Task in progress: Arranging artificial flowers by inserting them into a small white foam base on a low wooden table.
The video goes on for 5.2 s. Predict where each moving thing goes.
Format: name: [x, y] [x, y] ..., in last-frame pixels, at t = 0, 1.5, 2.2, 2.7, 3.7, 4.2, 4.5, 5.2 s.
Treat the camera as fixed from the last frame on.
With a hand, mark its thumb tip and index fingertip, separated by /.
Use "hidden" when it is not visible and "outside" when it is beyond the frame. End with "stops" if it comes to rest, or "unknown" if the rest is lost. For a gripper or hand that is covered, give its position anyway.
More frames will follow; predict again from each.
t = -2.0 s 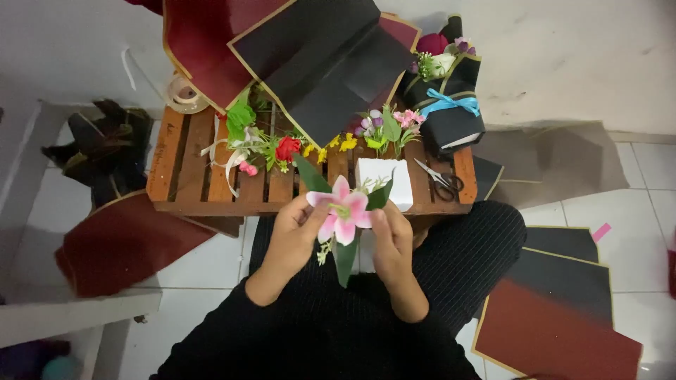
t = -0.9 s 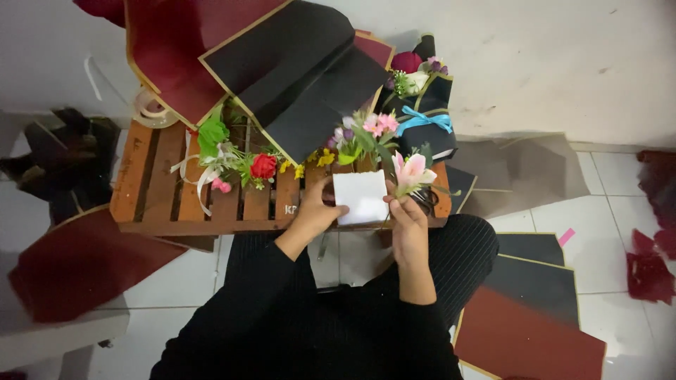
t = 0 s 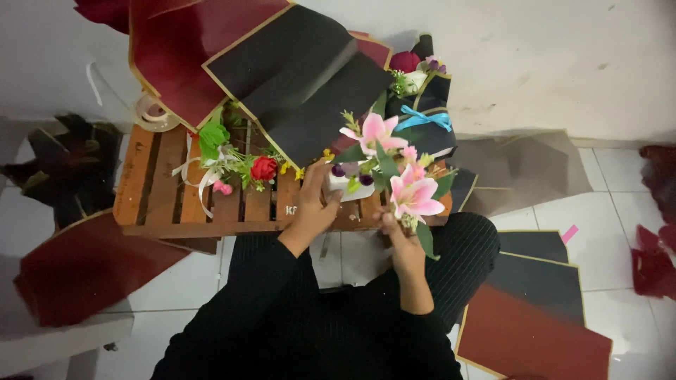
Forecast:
pink lily stem with green leaves: [413, 198] [341, 147] [371, 107] [355, 118] [343, 174] [309, 195] [355, 158] [359, 156]
white foam block: [352, 186] hidden [348, 170] [344, 169] [361, 169] [369, 169] hidden hidden
pink lily stem with green leaves: [374, 135] [388, 119] [398, 119] [406, 118] stops
small pink daisy sprig: [416, 161] [419, 146] [432, 143] stops
small purple flower sprig: [352, 176] hidden hidden hidden hidden [413, 157] stops
left hand: [342, 191]/[335, 166] [355, 176]/[346, 156] [355, 178]/[347, 160] [353, 180]/[347, 162] [328, 172]/[339, 169] [349, 180]/[344, 164] [352, 179]/[343, 155] [352, 178]/[345, 165]
right hand: [377, 196]/[382, 207] [379, 173]/[369, 154] [357, 131]/[356, 130] [353, 136]/[359, 138] [326, 194]/[344, 175] [340, 183]/[333, 172] [353, 166]/[365, 151] [350, 168]/[368, 149]

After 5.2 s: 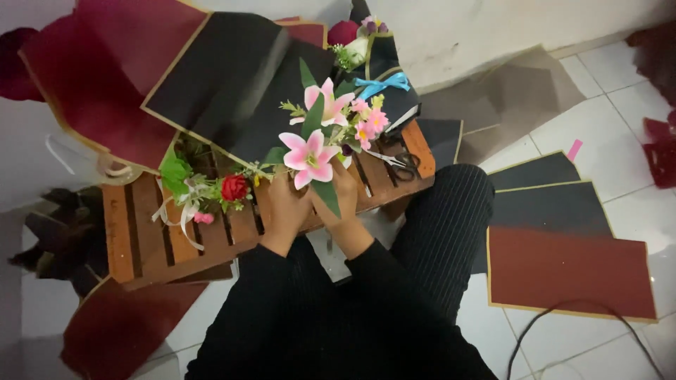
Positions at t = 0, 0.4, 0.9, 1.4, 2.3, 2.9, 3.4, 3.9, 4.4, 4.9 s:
pink lily stem with green leaves: [311, 159] [313, 147] [237, 171] [228, 202] [296, 149] [311, 161] [311, 160] [284, 163] [298, 158] [320, 162]
left hand: [314, 182]/[302, 172] [314, 185]/[305, 169] [307, 187]/[308, 164] [292, 211]/[292, 197] [301, 206]/[298, 201] [319, 187]/[311, 189] [316, 178]/[303, 173] [310, 185]/[307, 171] [317, 183]/[305, 163] [318, 182]/[309, 172]
right hand: [306, 174]/[317, 150] [315, 189]/[314, 164] [282, 177]/[269, 163] [270, 195]/[260, 181] [310, 182]/[307, 153] [313, 172]/[311, 174] [307, 186]/[318, 159] [313, 179]/[304, 170] [293, 192]/[312, 161] [304, 184]/[320, 159]

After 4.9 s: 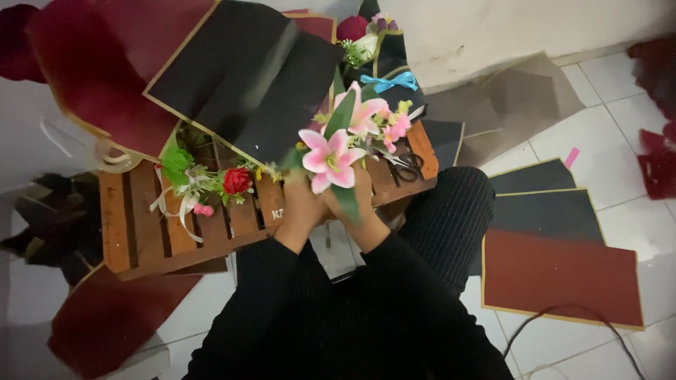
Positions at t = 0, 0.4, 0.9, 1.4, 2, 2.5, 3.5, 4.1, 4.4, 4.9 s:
pink lily stem with green leaves: [331, 159] [336, 167] [317, 159] [344, 149] [334, 156] [319, 172] [298, 153] [291, 157] [288, 155] [286, 150]
white foam block: hidden hidden hidden hidden hidden hidden [335, 164] [329, 180] stops
pink lily stem with green leaves: [360, 112] [360, 112] [360, 112] [360, 112] [360, 112] [360, 112] [350, 129] [342, 127] [332, 123] [336, 122]
small pink daisy sprig: [395, 127] [395, 127] [395, 127] [395, 127] [395, 127] [395, 127] [389, 153] [382, 150] [363, 154] [365, 150]
left hand: [327, 179]/[319, 169] [326, 184]/[321, 169] [324, 185]/[320, 165] [331, 180]/[323, 180] [331, 195]/[323, 188] [321, 195]/[316, 178] [317, 188]/[319, 169] [312, 181]/[312, 176] [305, 177]/[312, 186] [321, 181]/[318, 175]
right hand: [313, 180]/[331, 156] [322, 188]/[332, 165] [322, 184]/[327, 156] [321, 167]/[329, 139] [326, 176]/[330, 172] [319, 187]/[323, 176] [329, 179]/[338, 170] [352, 171]/[364, 156] [348, 165]/[349, 153] [349, 172]/[349, 157]

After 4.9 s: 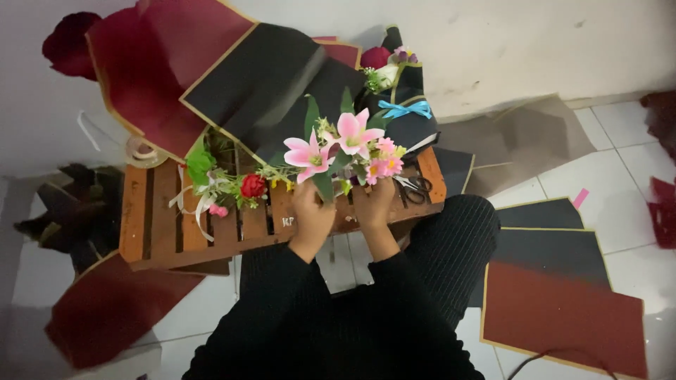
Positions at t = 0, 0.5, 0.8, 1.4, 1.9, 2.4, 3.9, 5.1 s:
white foam block: [338, 185] [338, 184] [338, 184] [340, 184] hidden hidden [346, 173] [347, 179]
small pink daisy sprig: [384, 160] [384, 160] [384, 160] [384, 160] [384, 160] [384, 160] [414, 143] [391, 175]
small purple flower sprig: [345, 183] [347, 176] [311, 174] [333, 177] [338, 174] [333, 179] [328, 184] [328, 184]
left hand: [332, 185]/[331, 179] [335, 174]/[327, 157] [325, 170]/[325, 165] [326, 172]/[329, 162] [332, 174]/[327, 166] [324, 180]/[315, 162] [321, 177]/[319, 151] [318, 182]/[323, 168]
right hand: [359, 180]/[361, 165] [356, 172]/[358, 165] [358, 171]/[363, 159] [358, 171]/[358, 160] [356, 174]/[358, 164] [359, 173]/[357, 163] [368, 166]/[370, 157] [373, 170]/[364, 167]

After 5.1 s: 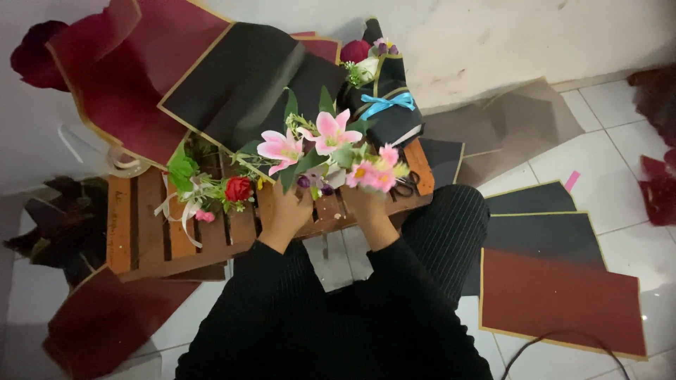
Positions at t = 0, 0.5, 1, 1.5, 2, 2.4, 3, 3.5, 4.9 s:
pink lily stem with green leaves: [282, 149] [282, 149] [282, 149] [282, 149] [282, 149] [282, 149] [297, 175] [281, 155] [284, 156]
white foam block: [334, 177] hidden hidden hidden hidden hidden hidden [319, 189] hidden
pink lily stem with green leaves: [333, 133] [333, 133] [333, 133] [333, 133] [333, 133] [333, 133] [331, 139] [336, 133] [314, 137]
small pink daisy sprig: [375, 171] [343, 172] [356, 173] [354, 172] [356, 177] [347, 170] [348, 181] [340, 167] [350, 181]
small purple flower sprig: [315, 185] [315, 185] [315, 185] [315, 185] [315, 185] [315, 185] [311, 182] [308, 180] [303, 194]
left hand: [304, 182]/[308, 167] [303, 178]/[311, 167] [302, 178]/[305, 163] [305, 183]/[311, 170] [309, 182]/[311, 170] [307, 184]/[307, 166] [296, 189]/[299, 174] [295, 177]/[303, 174] [289, 179]/[295, 160]
right hand: [360, 167]/[351, 164] [355, 167]/[344, 165] [354, 170]/[342, 168] [357, 172]/[344, 171] [355, 172]/[342, 172] [355, 165]/[342, 165] [364, 161]/[352, 161] [333, 172]/[336, 166] [342, 167]/[337, 157]

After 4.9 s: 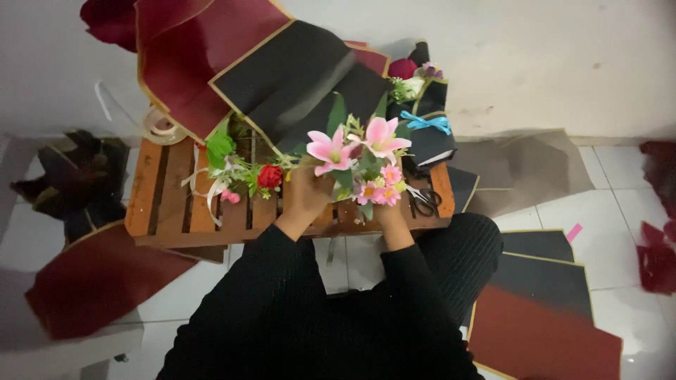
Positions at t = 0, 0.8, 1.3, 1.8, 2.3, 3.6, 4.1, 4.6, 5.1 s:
pink lily stem with green leaves: [332, 151] [338, 164] [332, 159] [335, 145] [333, 142] [343, 145] [341, 148] [335, 155] [330, 145]
pink lily stem with green leaves: [383, 138] [382, 137] [385, 154] [388, 147] [382, 146] [385, 143] [388, 152] [381, 159] [380, 147]
small pink daisy sprig: [380, 187] [379, 191] [371, 204] [373, 196] [369, 195] [371, 193] [381, 204] [371, 202] [376, 193]
small purple flower sprig: [343, 190] hidden hidden [336, 185] [338, 185] [344, 185] [357, 194] [343, 192] [346, 185]
left hand: [324, 174]/[333, 156] [348, 179]/[342, 153] [333, 179]/[333, 182] [338, 152]/[331, 103] [345, 150]/[334, 142] [355, 150]/[344, 146] [340, 144]/[337, 135] [322, 176]/[325, 161] [317, 173]/[314, 153]
right hand: [376, 173]/[372, 162] [371, 188]/[376, 172] [368, 184]/[382, 163] [378, 178]/[383, 167] [364, 180]/[375, 166] [363, 176]/[372, 157] [371, 180]/[375, 161] [377, 185]/[378, 167] [360, 183]/[379, 157]

